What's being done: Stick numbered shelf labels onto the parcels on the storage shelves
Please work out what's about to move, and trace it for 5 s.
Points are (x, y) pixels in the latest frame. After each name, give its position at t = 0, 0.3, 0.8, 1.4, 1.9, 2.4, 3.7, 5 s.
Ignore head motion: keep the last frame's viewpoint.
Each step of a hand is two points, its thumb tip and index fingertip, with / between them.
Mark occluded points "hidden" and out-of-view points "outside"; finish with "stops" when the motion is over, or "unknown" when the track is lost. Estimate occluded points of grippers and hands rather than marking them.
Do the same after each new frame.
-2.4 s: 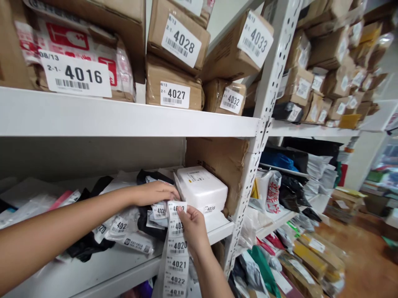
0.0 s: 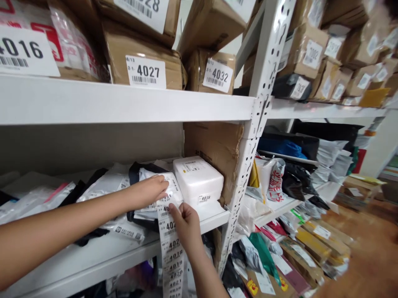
strip of numbered labels: (172, 251) (183, 272) outside outside outside outside outside outside
label 4020: (164, 210) (177, 220) outside outside (203, 280) (207, 263) (192, 279) (198, 261)
label 4021: (168, 227) (196, 264) outside outside (201, 297) (204, 282) outside hidden
label 4022: (171, 245) hidden hidden hidden hidden (206, 290) hidden hidden
label 4018: (173, 257) (187, 274) hidden hidden hidden hidden hidden hidden
left hand: (166, 193)/(162, 194) (167, 193)/(163, 195) (172, 292)/(176, 278) (205, 280)/(203, 261) (177, 283)/(186, 263) (183, 294)/(188, 285) (187, 277)/(187, 278) (196, 251)/(194, 249)
right hand: (170, 203)/(181, 219) (184, 215)/(193, 233) outside outside (203, 285)/(203, 287) (208, 269)/(208, 265) (194, 280)/(190, 288) (200, 253)/(200, 261)

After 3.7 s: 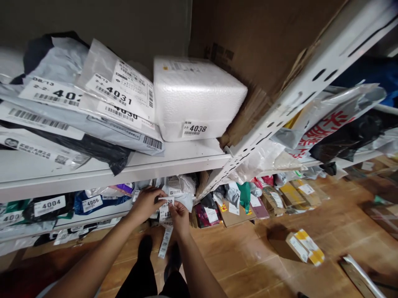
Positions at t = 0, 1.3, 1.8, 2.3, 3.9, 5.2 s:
strip of numbered labels: (167, 222) (179, 218) (177, 217) (185, 209) (176, 201) (187, 226)
label 4020: (167, 202) (177, 190) (170, 195) (163, 200) stops
label 4021: (166, 215) hidden hidden hidden hidden (177, 189)
label 4022: hidden hidden hidden (187, 189) (178, 188) hidden
label 4018: hidden hidden hidden hidden (177, 200) (187, 218)
label 4019: hidden hidden hidden hidden (177, 208) (188, 231)
left hand: (165, 198)/(166, 199) (179, 181)/(178, 180) (176, 180)/(176, 178) unknown
right hand: (170, 202)/(167, 205) (181, 184)/(181, 189) (180, 188)/(182, 201) (187, 191)/(185, 190) (181, 183)/(178, 193) (196, 212)/(197, 229)

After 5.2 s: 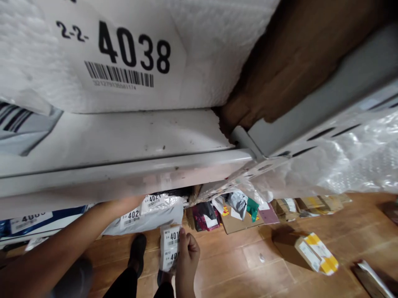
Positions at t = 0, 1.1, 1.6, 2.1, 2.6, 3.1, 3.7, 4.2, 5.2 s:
strip of numbered labels: (170, 250) outside outside (158, 240) (143, 244) (145, 230) (145, 230) (147, 228) (140, 225)
label 4018: (172, 237) (172, 290) outside (161, 229) (153, 226) (146, 223) (152, 219) (149, 218) (141, 217)
label 4019: (171, 257) hidden hidden hidden hidden hidden hidden (148, 224) (140, 223)
small black parcel: hidden hidden hidden (148, 215) (151, 215) (139, 207) (151, 215) (151, 209) (155, 205)
left hand: (153, 190)/(156, 188) (168, 288)/(169, 285) outside (143, 213)/(140, 209) (144, 221)/(149, 215) (135, 214)/(141, 209) (145, 217)/(150, 203) (146, 215)/(147, 203) (144, 209)/(146, 208)
right hand: (184, 230)/(185, 252) (173, 294)/(169, 291) outside (164, 229)/(162, 234) (137, 229)/(138, 231) (149, 221)/(149, 221) (156, 217)/(155, 210) (152, 217)/(152, 218) (143, 217)/(142, 215)

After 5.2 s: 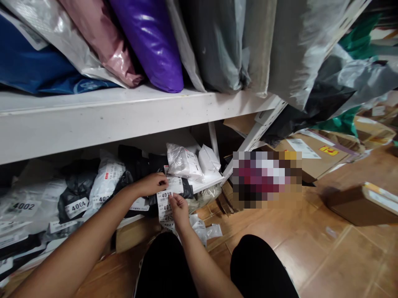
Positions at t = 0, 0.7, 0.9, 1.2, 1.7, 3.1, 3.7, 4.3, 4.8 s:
strip of numbered labels: (166, 212) (162, 211) (162, 213) (180, 214) (180, 205) (208, 198) (209, 196) (217, 198) (264, 222)
label 4019: (166, 209) (164, 205) (163, 204) (182, 205) (182, 168) hidden hidden (195, 163) (195, 163)
small black parcel: (177, 187) (177, 187) (174, 188) (174, 188) (161, 189) stops
clear plastic parcel: (184, 162) (184, 162) (184, 162) (184, 162) (186, 159) (193, 159) stops
small white parcel: (209, 160) (209, 160) (209, 160) (209, 160) (209, 160) (209, 160) (207, 153) (207, 152) (203, 153)
left hand: (166, 185)/(168, 186) (163, 188)/(164, 189) (160, 189)/(161, 188) (164, 182)/(167, 169) (184, 165)/(182, 167) (217, 163)/(216, 163) (213, 160)/(210, 159) (213, 163)/(210, 163) (211, 164)/(205, 158)
right hand: (169, 195)/(165, 196) (167, 192)/(167, 202) (161, 200)/(165, 207) (180, 202)/(183, 209) (185, 167)/(186, 179) (219, 165)/(215, 169) (220, 165)/(214, 170) (225, 177)/(218, 183) (275, 208)/(269, 216)

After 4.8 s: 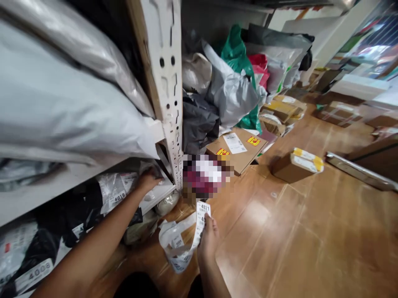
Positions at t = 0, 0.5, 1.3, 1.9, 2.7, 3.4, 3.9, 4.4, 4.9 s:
strip of numbered labels: (198, 230) outside (193, 295) (178, 226) (176, 217) (150, 225) (157, 247) (150, 224) (151, 226)
label 4018: (98, 231) (98, 231) (98, 231) (98, 231) (98, 231) (98, 231) (123, 204) (109, 227) (105, 229)
small black parcel: (93, 211) (93, 211) (93, 211) (93, 211) (93, 211) (106, 219) (114, 201) (111, 215) (99, 220)
clear plastic parcel: (117, 189) (117, 189) (117, 189) (117, 189) (127, 192) (128, 189) (139, 183) (128, 187) (125, 191)
small white parcel: (149, 170) hidden hidden (152, 175) (160, 179) stops
right hand: (207, 215)/(205, 221) (235, 270)/(226, 274) (202, 288)/(195, 295) (181, 211)/(178, 216) (178, 198)/(176, 201) (149, 209)/(154, 193) (146, 205)/(156, 188) (148, 207)/(155, 193) (148, 211)/(150, 202)

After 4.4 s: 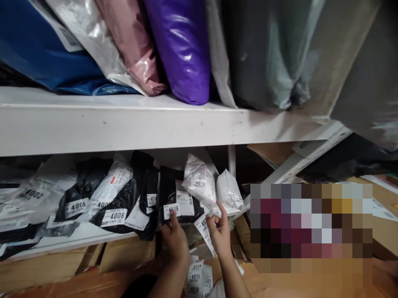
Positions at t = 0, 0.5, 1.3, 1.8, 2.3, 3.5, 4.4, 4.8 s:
strip of numbered labels: (204, 238) (204, 241) (202, 269) (206, 240) (206, 243) (211, 273) (211, 235) (202, 234)
label 4019: (198, 184) (198, 184) (209, 189) (190, 191) (190, 193) hidden (202, 198) (195, 205)
small black parcel: (177, 199) (179, 196) (185, 192) stops
clear plastic parcel: (200, 180) (199, 182) (204, 181) (196, 186) (195, 187) (210, 185) (198, 183) (196, 189)
left hand: (172, 209)/(171, 211) (191, 205)/(183, 188) (208, 204)/(204, 188) (180, 192)/(179, 189) (179, 194)/(179, 188) (216, 215)/(219, 202) (189, 201)/(196, 194) (187, 202)/(191, 198)
right hand: (209, 213)/(215, 203) (205, 219)/(207, 210) (206, 217)/(208, 211) (209, 217)/(212, 203) (209, 220)/(212, 204) (209, 215)/(217, 207) (206, 197)/(204, 194) (199, 203)/(197, 201)

